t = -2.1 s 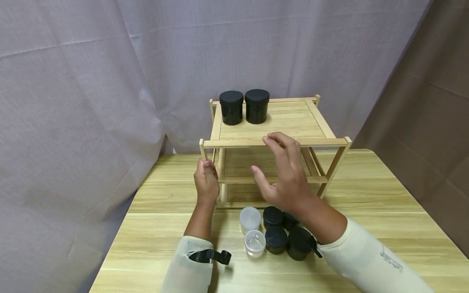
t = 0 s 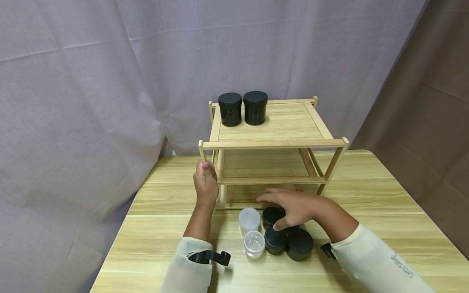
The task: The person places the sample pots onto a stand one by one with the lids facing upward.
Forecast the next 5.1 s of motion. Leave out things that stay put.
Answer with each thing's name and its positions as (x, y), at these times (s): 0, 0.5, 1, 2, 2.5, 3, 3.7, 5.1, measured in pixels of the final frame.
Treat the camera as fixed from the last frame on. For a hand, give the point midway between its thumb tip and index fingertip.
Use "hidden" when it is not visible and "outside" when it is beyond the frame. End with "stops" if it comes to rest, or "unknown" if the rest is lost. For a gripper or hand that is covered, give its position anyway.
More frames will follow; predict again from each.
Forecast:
right hand: (271, 212) (278, 207) (281, 208) (293, 206) (297, 207) (301, 211) (298, 215) (300, 210)

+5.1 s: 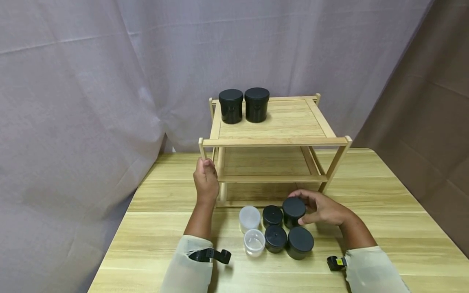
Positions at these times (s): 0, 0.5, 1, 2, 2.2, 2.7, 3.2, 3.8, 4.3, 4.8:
black lidded sample pot: (293, 212) (294, 209) (296, 208) (295, 205) (293, 203) (290, 198) (291, 193) (294, 187) (298, 178) (303, 166)
right hand: (301, 209) (301, 206) (302, 206) (301, 200) (299, 199) (297, 194) (297, 189) (300, 181) (303, 174) (311, 160)

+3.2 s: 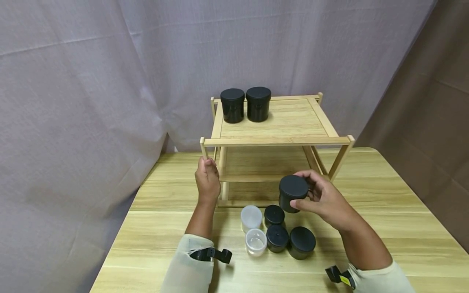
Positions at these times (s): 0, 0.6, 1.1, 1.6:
black lidded sample pot: (293, 193) (296, 187) (299, 178) (305, 166)
right hand: (298, 189) (302, 181) (305, 173) (312, 160)

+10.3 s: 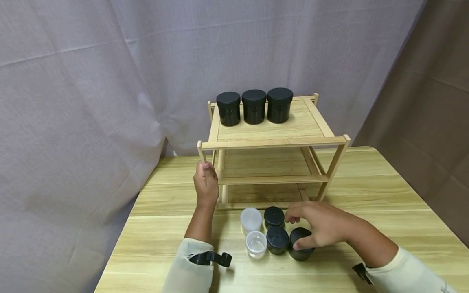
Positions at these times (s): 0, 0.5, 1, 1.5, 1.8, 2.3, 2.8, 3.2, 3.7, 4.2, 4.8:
black lidded sample pot: (300, 243) (300, 243) (300, 243) (300, 243) (300, 243) (302, 244) (303, 243) (303, 240) (304, 237) (306, 233) (308, 226)
right hand: (297, 234) (310, 230) (312, 227) (310, 233) (310, 236) (311, 240) (311, 240) (312, 237) (312, 233) (314, 230) (315, 223)

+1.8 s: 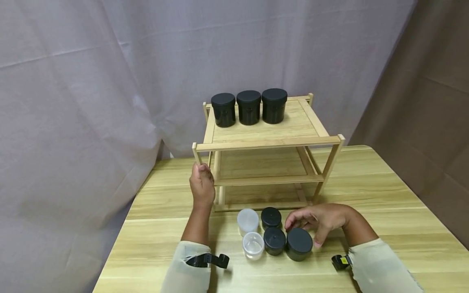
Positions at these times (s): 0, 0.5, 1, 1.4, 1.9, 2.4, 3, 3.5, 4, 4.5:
black lidded sample pot: (298, 244) (299, 244) (300, 243) (300, 241) (300, 238) (302, 233) (304, 226) (301, 218) (300, 210) (300, 202)
right hand: (307, 236) (308, 240) (308, 240) (309, 237) (308, 233) (310, 229) (311, 223) (307, 214) (307, 206) (307, 198)

